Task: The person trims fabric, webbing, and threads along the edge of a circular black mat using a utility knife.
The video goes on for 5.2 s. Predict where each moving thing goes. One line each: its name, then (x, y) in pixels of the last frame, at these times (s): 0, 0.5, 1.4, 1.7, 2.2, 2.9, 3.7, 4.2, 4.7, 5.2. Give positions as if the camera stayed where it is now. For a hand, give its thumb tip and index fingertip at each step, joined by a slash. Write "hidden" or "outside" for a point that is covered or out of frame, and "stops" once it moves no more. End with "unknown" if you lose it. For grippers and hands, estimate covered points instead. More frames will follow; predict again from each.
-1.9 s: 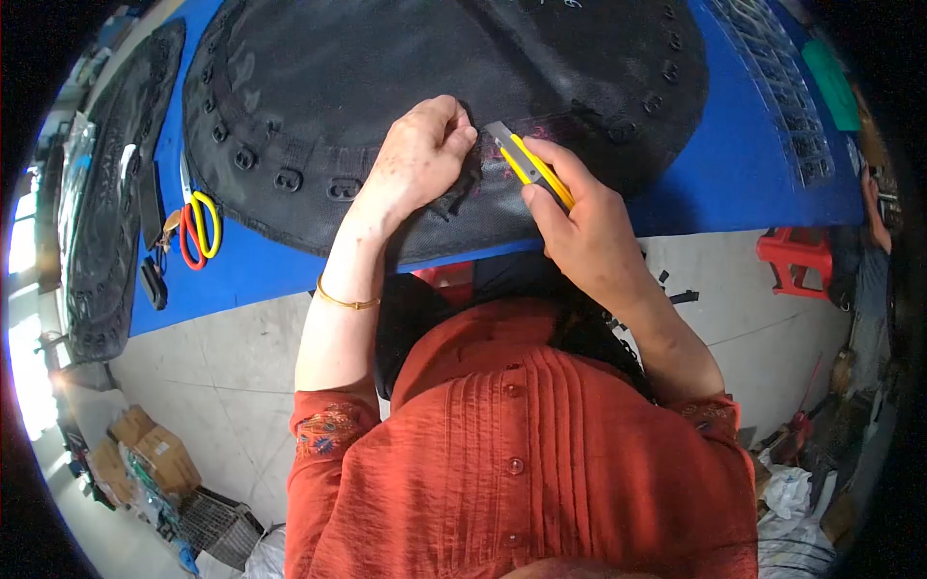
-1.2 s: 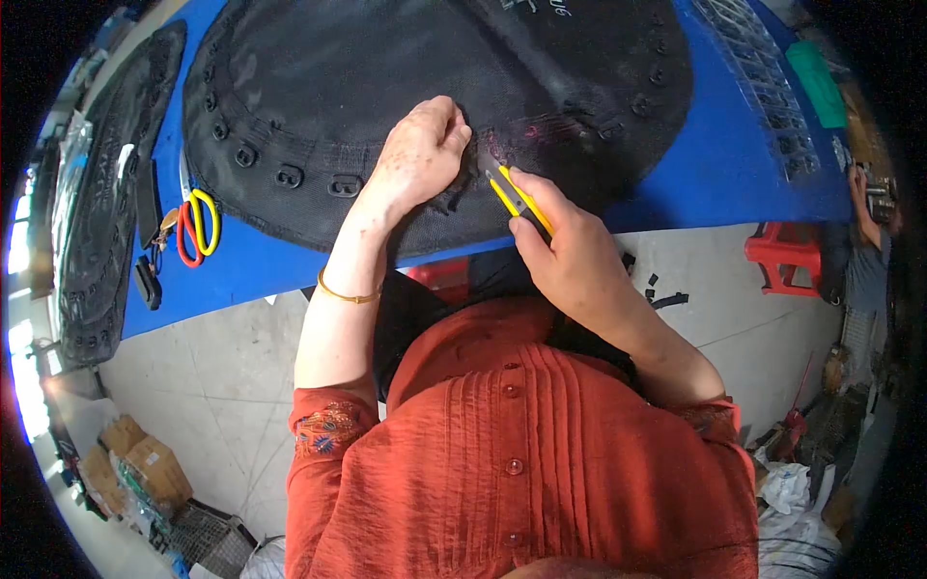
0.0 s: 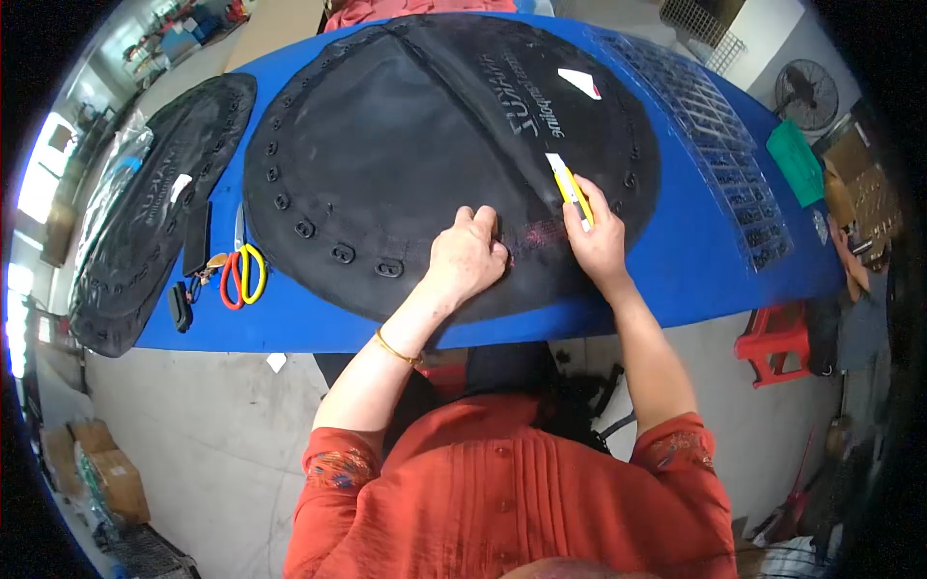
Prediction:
yellow utility knife: (571, 190) (574, 190) (589, 189) (592, 189) (584, 189) (573, 188) (571, 191) (566, 190) (505, 170) (497, 209)
circular black trampoline mat: (452, 138) (451, 132) (468, 123) (468, 125) (468, 115) (450, 129) (447, 132) (450, 138) (443, 144) (444, 161)
left hand: (495, 245)/(487, 228) (497, 242)/(493, 234) (505, 254)/(501, 231) (509, 253)/(505, 232) (506, 251)/(502, 234) (495, 246)/(499, 239) (495, 250)/(497, 241) (489, 252)/(496, 239) (485, 254)/(498, 234) (481, 251)/(467, 238)
right hand: (569, 204)/(578, 179) (571, 206)/(580, 181) (584, 201)/(592, 178) (590, 200)/(594, 181) unknown

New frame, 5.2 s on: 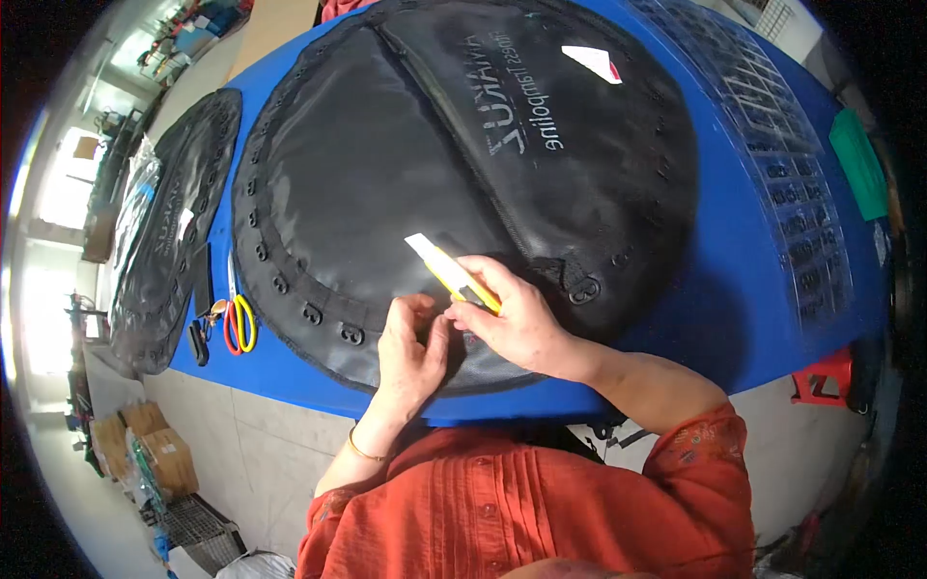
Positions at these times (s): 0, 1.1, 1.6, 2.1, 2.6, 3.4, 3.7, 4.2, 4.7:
left hand: (444, 317)/(427, 303) (442, 384)/(429, 377) (585, 447)/(639, 459) (628, 564)/(661, 568) outside (401, 565)/(412, 565) (525, 499)/(522, 492) (398, 445)/(392, 444) (404, 462)/(408, 466)
right hand: (450, 308)/(457, 264) (451, 315)/(451, 276) stops

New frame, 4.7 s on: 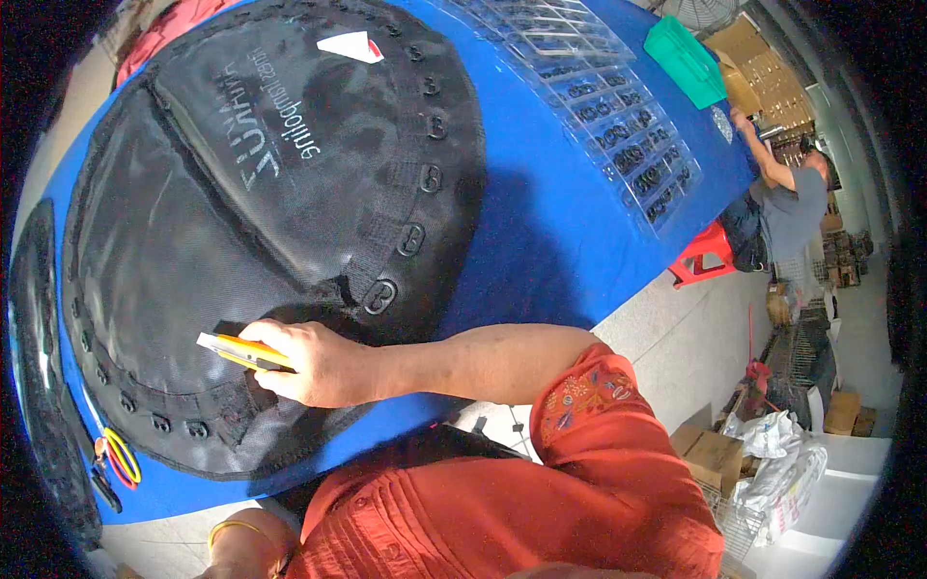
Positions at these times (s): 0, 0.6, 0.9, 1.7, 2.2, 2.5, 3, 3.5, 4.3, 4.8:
yellow utility knife: (248, 352) (247, 352) (248, 351) (250, 350) (251, 339) (257, 303) (263, 280) (262, 269) (289, 316) (267, 322)
left hand: (248, 567)/(257, 567) outside/(366, 578) outside (273, 407)/(249, 393) (259, 388)/(240, 372) (259, 386)/(248, 367) (252, 373)/(249, 374) (246, 341)/(249, 344) stops
right hand: (260, 380)/(243, 343) (261, 379)/(244, 343) (261, 379)/(244, 342) (262, 375)/(244, 337) (262, 367)/(246, 328) (257, 328)/(247, 284) (274, 303)/(249, 260) (274, 289)/(253, 248) (289, 303)/(287, 300) (259, 333)/(251, 288)

